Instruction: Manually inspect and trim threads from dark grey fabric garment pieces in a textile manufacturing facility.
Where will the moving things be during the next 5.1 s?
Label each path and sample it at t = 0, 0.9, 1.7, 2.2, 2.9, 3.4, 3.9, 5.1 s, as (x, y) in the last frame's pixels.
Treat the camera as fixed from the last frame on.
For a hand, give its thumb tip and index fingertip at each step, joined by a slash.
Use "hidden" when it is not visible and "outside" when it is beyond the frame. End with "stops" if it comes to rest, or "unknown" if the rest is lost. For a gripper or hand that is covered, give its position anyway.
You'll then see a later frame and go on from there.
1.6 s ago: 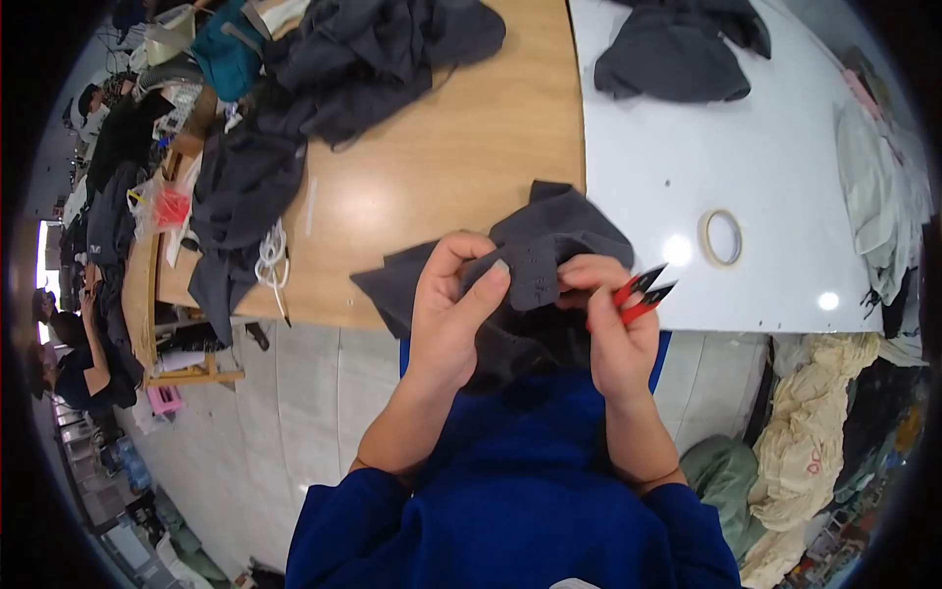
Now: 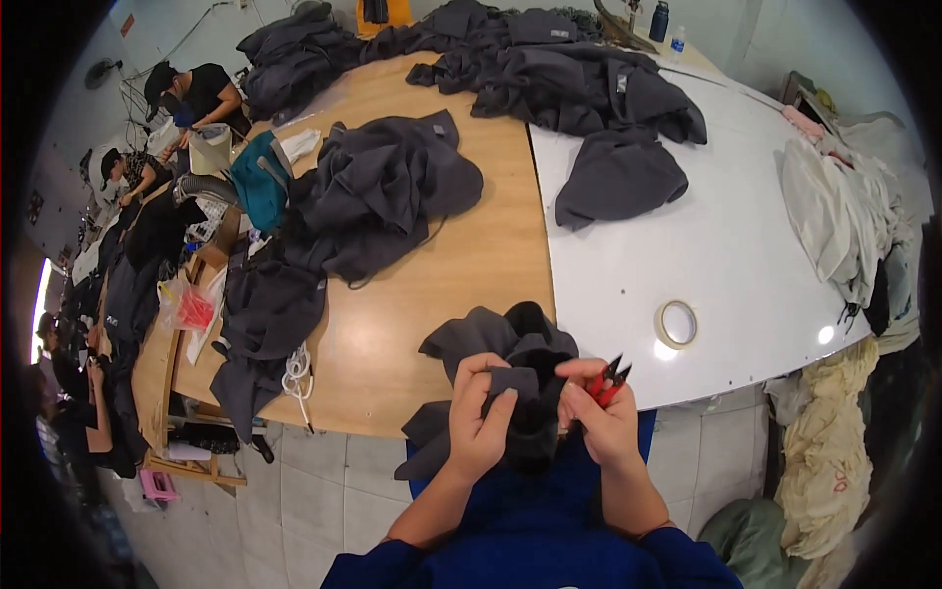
red thread snips: (608, 384) (584, 419) (579, 419) (589, 415) (575, 413) (569, 424) (567, 425) (552, 430)
left hand: (512, 392)/(513, 382) (529, 405)/(518, 399) (533, 417)/(531, 407) (530, 416)/(532, 406) (512, 405)/(525, 402) (518, 410)/(527, 406) (521, 415)/(528, 414) (516, 420)/(524, 421)
right hand: (567, 390)/(559, 365) (559, 400)/(559, 393) (552, 405)/(556, 400) (561, 405)/(560, 405) (574, 422)/(570, 403) (557, 438)/(560, 402) (559, 439)/(559, 408) (554, 442)/(551, 412)

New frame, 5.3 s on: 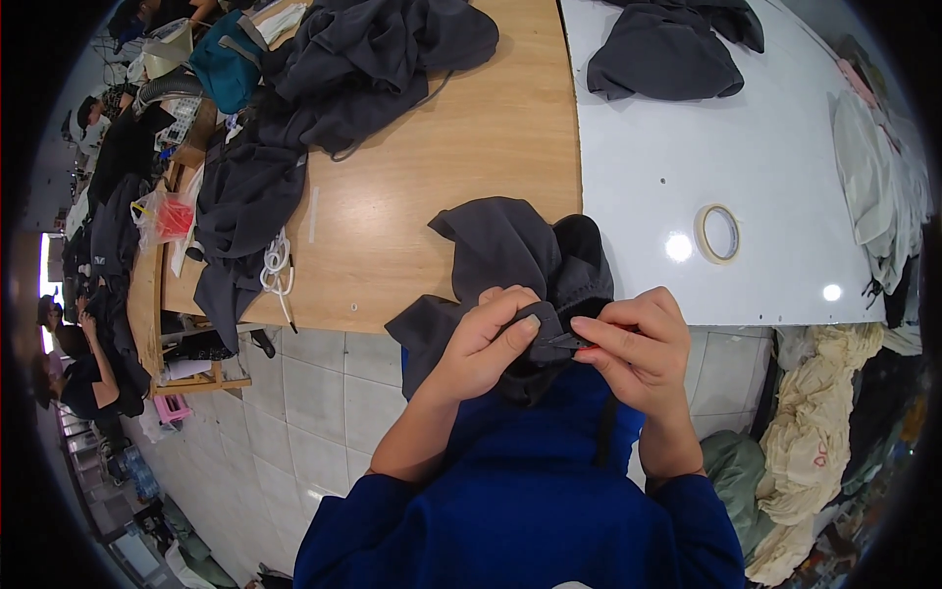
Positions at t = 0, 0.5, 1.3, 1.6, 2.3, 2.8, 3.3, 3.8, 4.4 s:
red thread snips: (577, 345) (594, 347) (587, 388) (570, 380) (636, 298) (619, 326) (602, 346) (649, 369) (636, 370)
left hand: (535, 325)/(543, 327) (535, 322)/(544, 326) (523, 318)/(546, 315) (514, 309)/(544, 321) (490, 278)/(504, 255) (546, 336)/(562, 306) (544, 336)/(563, 309) (535, 330)/(555, 311) (519, 338)/(540, 341)
right hand: (575, 357)/(580, 325) (584, 360)/(590, 320) (560, 414)/(563, 374) (543, 396)/(538, 339) (616, 293)/(598, 280) (576, 305)/(577, 291) (575, 314)/(579, 293) (602, 344)/(609, 355) (575, 369)/(578, 354)

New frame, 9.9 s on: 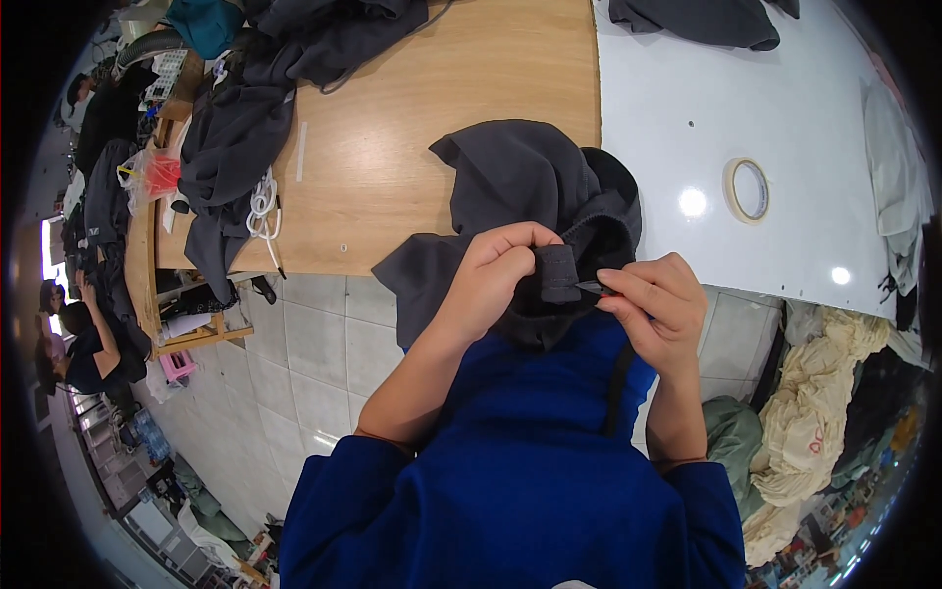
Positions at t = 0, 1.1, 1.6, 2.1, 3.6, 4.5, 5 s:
dark grey shorts: (533, 212) (530, 213) (518, 222) (520, 226) (514, 221) (548, 218) (549, 217)
red thread snips: (596, 289) (610, 287) (634, 257) (637, 238) (634, 235) (671, 224) (660, 233)
left hand: (527, 265)/(563, 255) (526, 265)/(561, 253) (462, 210)/(467, 187) (456, 243)/(470, 238) (422, 242)/(451, 226) (423, 214)/(471, 193) (475, 233)/(506, 198)
right hand: (596, 306)/(605, 275) (602, 295)/(610, 263) (608, 256)/(630, 216) (618, 232)/(623, 219) (616, 228)/(617, 225) (662, 228)/(630, 204) (636, 221)/(628, 215)

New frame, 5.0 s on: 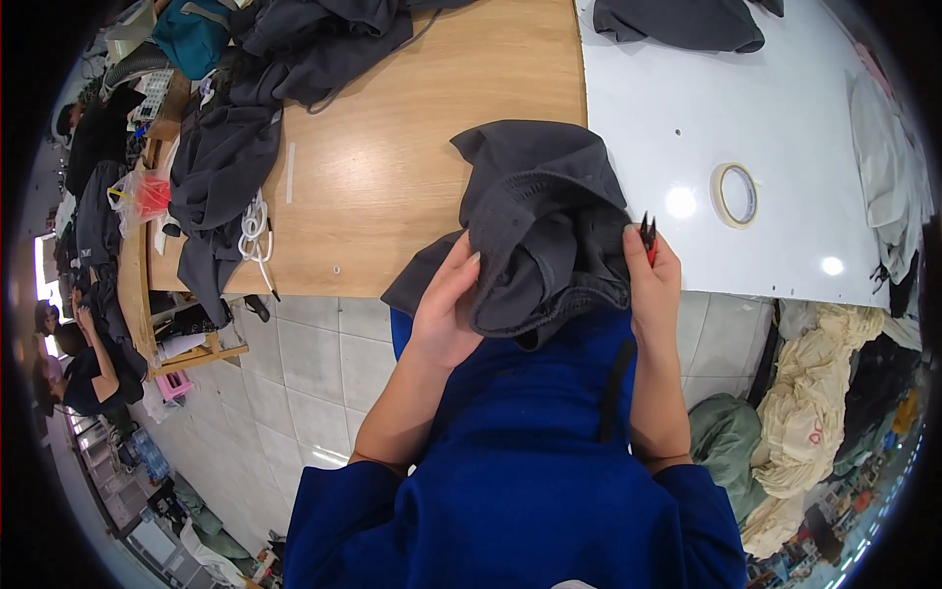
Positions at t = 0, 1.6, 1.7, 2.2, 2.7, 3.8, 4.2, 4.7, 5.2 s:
dark grey shorts: (539, 233) (535, 217) (540, 219) (550, 227) (536, 194) (551, 221) (559, 220) (552, 226) (550, 229)
red thread snips: (649, 243) (701, 275) (700, 274) (705, 277) (696, 264) (653, 200) (677, 272) (609, 298) (632, 314)
left hand: (466, 255)/(496, 217) (436, 248)/(430, 221) (455, 271)/(449, 245) (477, 301)/(471, 264) (367, 194)/(385, 159) (522, 274)/(524, 237) (547, 251)/(544, 230) (560, 277)/(547, 267) (565, 305)/(557, 292)
right hand: (625, 233)/(616, 227) (678, 250)/(694, 253) (679, 251)/(695, 253) (686, 258)/(703, 258) (683, 244)/(693, 212) (620, 188)/(607, 200) (648, 284)/(678, 221) (583, 293)/(598, 252) (578, 291)/(585, 264)

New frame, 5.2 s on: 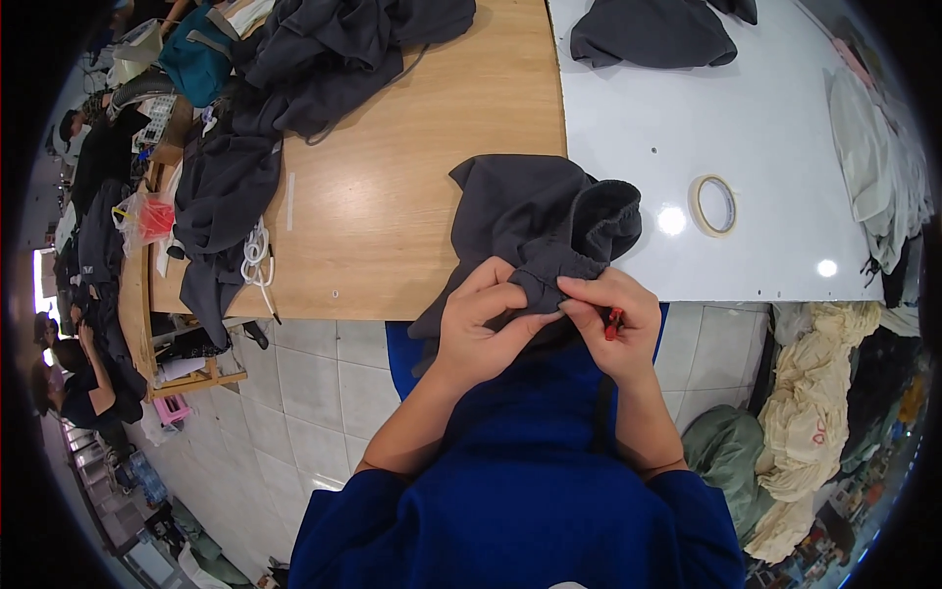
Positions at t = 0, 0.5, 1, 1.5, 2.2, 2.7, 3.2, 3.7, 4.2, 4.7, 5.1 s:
dark grey shorts: (533, 247) (536, 247) (538, 247) (536, 246) (512, 226) (514, 222) (518, 232) (519, 244) (524, 244) stops
red thread snips: (614, 322) (628, 299) (600, 306) (600, 306) (618, 267) (593, 264) (583, 260) (588, 247) (613, 223) (620, 237) (614, 296)
left hand: (550, 318)/(542, 306) (545, 307)/(529, 297) (548, 307)/(544, 292) (549, 308)/(542, 292) (419, 194)/(424, 169) (460, 253)/(457, 237) (512, 301)/(498, 289) (527, 350)/(507, 328) (557, 345)/(543, 327) (534, 291)/(539, 284) (502, 274)/(522, 267)
right hand: (562, 304)/(566, 278) (602, 308)/(624, 263) (570, 307)/(588, 274) (569, 305)/(587, 277) (601, 272)/(608, 242) (587, 271)/(580, 242) (545, 263)/(561, 216) (562, 248)/(559, 216) (597, 230)/(585, 192) (598, 251)/(589, 199) (566, 292)/(567, 262)

